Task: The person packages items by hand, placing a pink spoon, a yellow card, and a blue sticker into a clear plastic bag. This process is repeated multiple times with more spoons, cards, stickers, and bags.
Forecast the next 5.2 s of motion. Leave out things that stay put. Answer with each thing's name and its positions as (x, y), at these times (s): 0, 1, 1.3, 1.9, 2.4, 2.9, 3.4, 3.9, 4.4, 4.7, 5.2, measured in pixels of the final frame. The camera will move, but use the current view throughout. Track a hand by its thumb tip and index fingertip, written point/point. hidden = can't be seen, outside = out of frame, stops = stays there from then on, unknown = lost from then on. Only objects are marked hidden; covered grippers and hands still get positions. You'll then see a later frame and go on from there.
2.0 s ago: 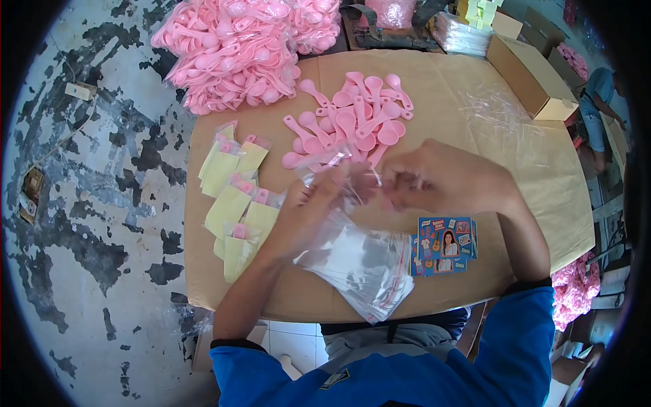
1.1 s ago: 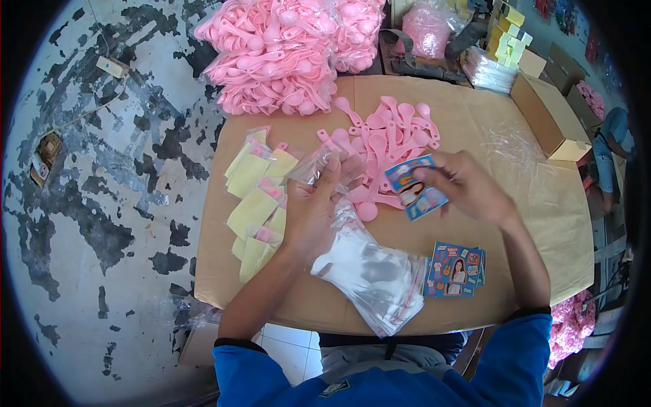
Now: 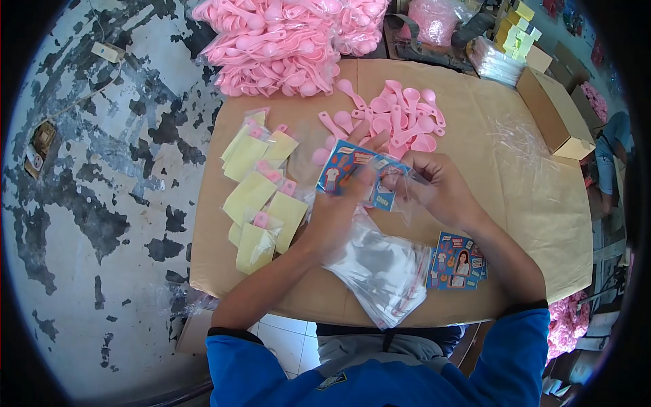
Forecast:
clear plastic bag: (361, 178) (318, 156) (323, 156) (364, 166) (411, 188) (398, 214) (388, 228) (381, 214) (377, 196) (378, 185) (379, 185)
blue picture card with yellow back: (358, 175) (293, 158) (296, 157) (340, 166) (407, 194) (399, 241) (381, 255) (378, 234) (380, 218) (382, 205) (378, 204)
pink plastic spoon: hidden (375, 182) (410, 167) (396, 168) (413, 184) (401, 207) (395, 225) (384, 192) (379, 182) (381, 160) (380, 165)
left hand: (361, 160)/(372, 136) (340, 154)/(309, 125) (343, 154)/(316, 121) (361, 173)/(358, 140) (418, 225)/(411, 165) (375, 177)/(391, 161) (379, 202)/(384, 163) (365, 164)/(367, 133) (358, 157)/(348, 124) (364, 161)/(374, 150) (364, 161)/(377, 149)
right hand: (391, 181)/(384, 177) (396, 192)/(401, 183) (418, 172)/(414, 163) (427, 177)/(421, 162) (442, 162)/(434, 156) (422, 153)/(418, 132) (405, 177)/(405, 161) (522, 135)/(512, 133) (397, 204)/(387, 174) (390, 182)/(383, 147) (395, 172)/(385, 155)

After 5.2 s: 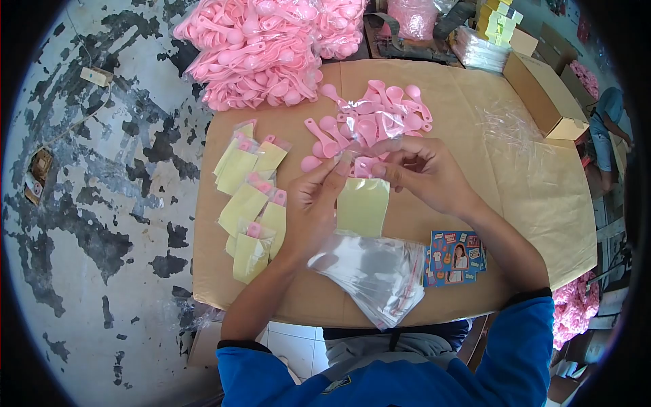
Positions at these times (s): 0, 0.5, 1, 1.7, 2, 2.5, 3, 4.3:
clear plastic bag: (363, 188) (369, 205) (372, 213) (236, 208) (229, 211) stops
blue picture card with yellow back: (362, 208) (372, 212) (374, 221) (233, 214) (227, 216) stops
pink plastic spoon: (363, 168) (370, 172) (372, 182) (255, 184) stops
clear plastic bag: hidden hidden hidden (360, 251) (366, 254) (379, 206) (335, 187) (302, 169)
blue picture card with yellow back: (455, 252) (455, 252) (455, 252) (455, 252) (455, 252) (455, 252) (447, 235) (383, 167)
left hand: (344, 167)/(358, 153) (338, 179)/(352, 163) (348, 198)/(345, 192) (238, 159)/(231, 149) (343, 304)/(363, 283) (376, 188)/(395, 186) (347, 166)/(350, 160) (338, 161)/(333, 149)
right hand: (377, 174)/(367, 158) (397, 168)/(380, 162) (409, 173)/(396, 181) (384, 258)/(394, 239) (390, 246)/(406, 244) (397, 211)/(413, 224) (446, 239)/(452, 221) (393, 170)/(387, 164)

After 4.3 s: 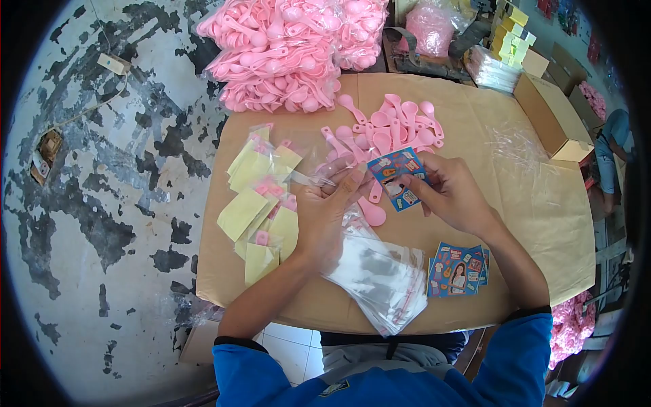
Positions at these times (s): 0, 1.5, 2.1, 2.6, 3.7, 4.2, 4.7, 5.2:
clear plastic bag: (320, 175) (366, 197) (302, 165) (326, 176) (372, 170) (409, 199) (401, 231) (386, 240)
blue picture card with yellow back: (400, 179) (355, 196) (274, 172) (305, 180) (346, 171) (378, 215) (406, 257) (381, 264)
pink plastic spoon: hidden hidden hidden (409, 162) (403, 169) (405, 202) (388, 224) (377, 227)
left hand: (357, 170)/(351, 158) (383, 202)/(390, 196) (331, 160)/(303, 136) (365, 185)/(339, 147) (356, 177)/(347, 140) (421, 234)/(409, 176) (387, 191)/(403, 181) (371, 206)/(383, 188)
right hand: (408, 183)/(402, 176) (386, 200)/(383, 199) (399, 173)/(394, 157) (404, 176)/(406, 158) (427, 162)/(414, 146) (430, 170)/(429, 181) (408, 193)/(398, 155) (398, 191)/(400, 176)

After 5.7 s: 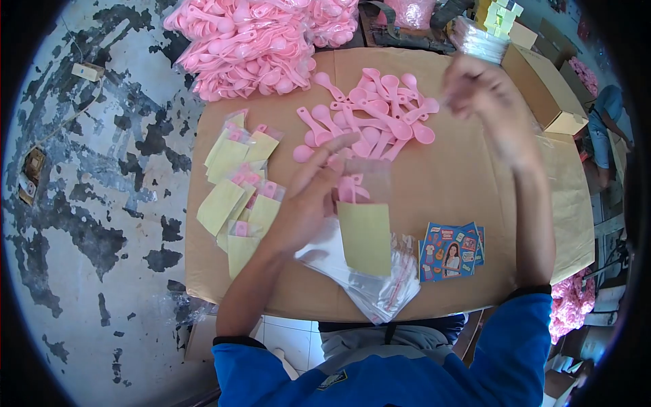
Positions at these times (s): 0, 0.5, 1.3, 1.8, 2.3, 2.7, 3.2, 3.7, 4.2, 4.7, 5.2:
clear plastic bag: (364, 216) (358, 193) (369, 189) (374, 197) (375, 202) (322, 177) (256, 192) stops
blue picture card with yellow back: (364, 238) (359, 213) (371, 213) (373, 206) (375, 209) (320, 186) (255, 197) stops
pink plastic spoon: (348, 190) (339, 175) (349, 171) (352, 169) (355, 172) (304, 168) (248, 165) stops
clear plastic bag: hidden hidden hidden hidden hidden hidden (365, 254) (391, 217) (317, 161) (296, 162) (286, 152)
blue picture card with yellow back: (449, 251) (449, 251) (449, 251) (449, 251) (449, 251) (449, 251) (449, 251) (449, 251) (444, 238) (387, 178) (353, 170)
left hand: (336, 157)/(358, 142) (329, 144)/(348, 134) (337, 155)/(355, 148) (338, 165)/(353, 158) (346, 184)/(343, 182) (306, 166)/(295, 148) (350, 282)/(360, 269) (398, 267)/(405, 243) (348, 161)/(348, 146) (350, 163)/(349, 146) (350, 162)/(353, 158)
right hand: (455, 92)/(452, 94) (437, 117)/(426, 107) (377, 167)/(364, 157) (404, 165)/(385, 163) (408, 161)/(395, 167) (375, 199)/(375, 165) (380, 243)/(403, 241) (417, 196)/(424, 210) (445, 240)/(449, 217) (392, 184)/(382, 178) (383, 181)/(372, 176)

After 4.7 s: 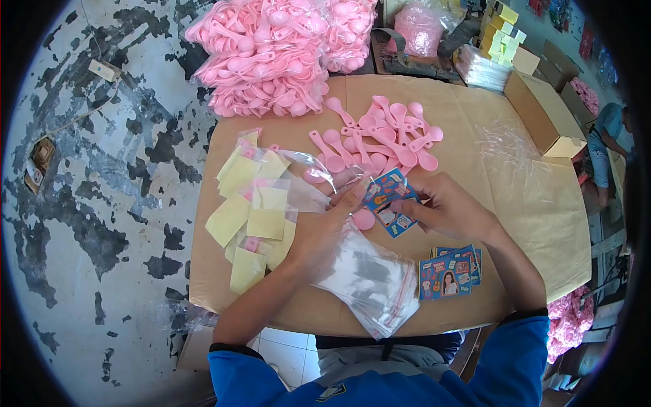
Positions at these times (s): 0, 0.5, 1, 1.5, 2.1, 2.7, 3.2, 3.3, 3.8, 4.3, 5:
clear plastic bag: (310, 183) (303, 173) (352, 200) (341, 195) (317, 177) (431, 148) (393, 204) (392, 220) (380, 243) (371, 260) (366, 226)
blue picture card with yellow back: (394, 202) (363, 194) (348, 200) (309, 196) (284, 185) (399, 151) (388, 225) (392, 243) (378, 266) (360, 280) (365, 246)
pink plastic spoon: hidden hidden (415, 156) (423, 155) (402, 155) (450, 156) (383, 209) (387, 213) (383, 235) (375, 243) (362, 209)
left hand: (361, 187)/(359, 171) (361, 186)/(363, 183) (329, 182)/(361, 166) (369, 210)/(353, 173) (328, 182)/(316, 139) (333, 169)/(336, 146) (402, 235)/(401, 192) (398, 242)/(410, 209) (366, 206)/(385, 194) (371, 219)/(379, 198) (349, 181)/(363, 172)
right hand: (398, 207)/(389, 202) (390, 205)/(379, 200) (379, 215)/(368, 200) (431, 148)/(419, 137) (427, 152)/(417, 142) (478, 136)/(472, 130) (423, 158)/(422, 122) (418, 171)/(412, 131) (386, 199)/(386, 182) (394, 197)/(393, 187) (484, 114)/(474, 100)

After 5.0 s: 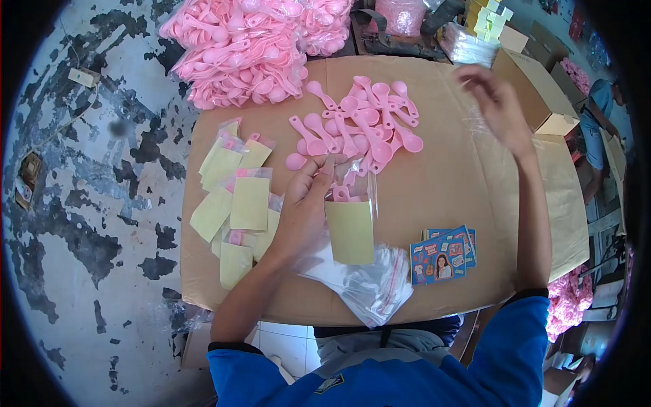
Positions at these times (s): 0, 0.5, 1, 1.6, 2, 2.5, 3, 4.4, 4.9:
clear plastic bag: (351, 211) (358, 196) (366, 211) (369, 215) (344, 194) (237, 187) stops
blue picture card with yellow back: (350, 232) (357, 219) (366, 219) (368, 223) (344, 201) (234, 192) stops
pink plastic spoon: (341, 193) (341, 184) (349, 178) (362, 186) hidden hidden hidden hidden hidden
clear plastic bag: hidden hidden hidden hidden hidden (353, 254) (353, 199) (288, 167) (284, 163)
blue picture card with yellow back: (437, 260) (437, 260) (437, 260) (437, 260) (437, 260) (437, 260) (437, 260) (389, 178) (363, 181)
left hand: (329, 165)/(344, 154) (332, 162)/(353, 161) (343, 173)/(354, 166) (341, 191)/(348, 196) (332, 193)/(318, 173) (326, 272)/(339, 258) (368, 197)/(377, 178) (332, 163)/(338, 155) (341, 165)/(348, 158)
right hand: (471, 89)/(459, 74) (369, 186)/(358, 173) (375, 176)/(362, 168) (404, 187)/(392, 193) (379, 192)/(377, 177) (371, 240)/(382, 234) (389, 194)/(396, 215) (397, 173)/(395, 171) (378, 190)/(372, 193)

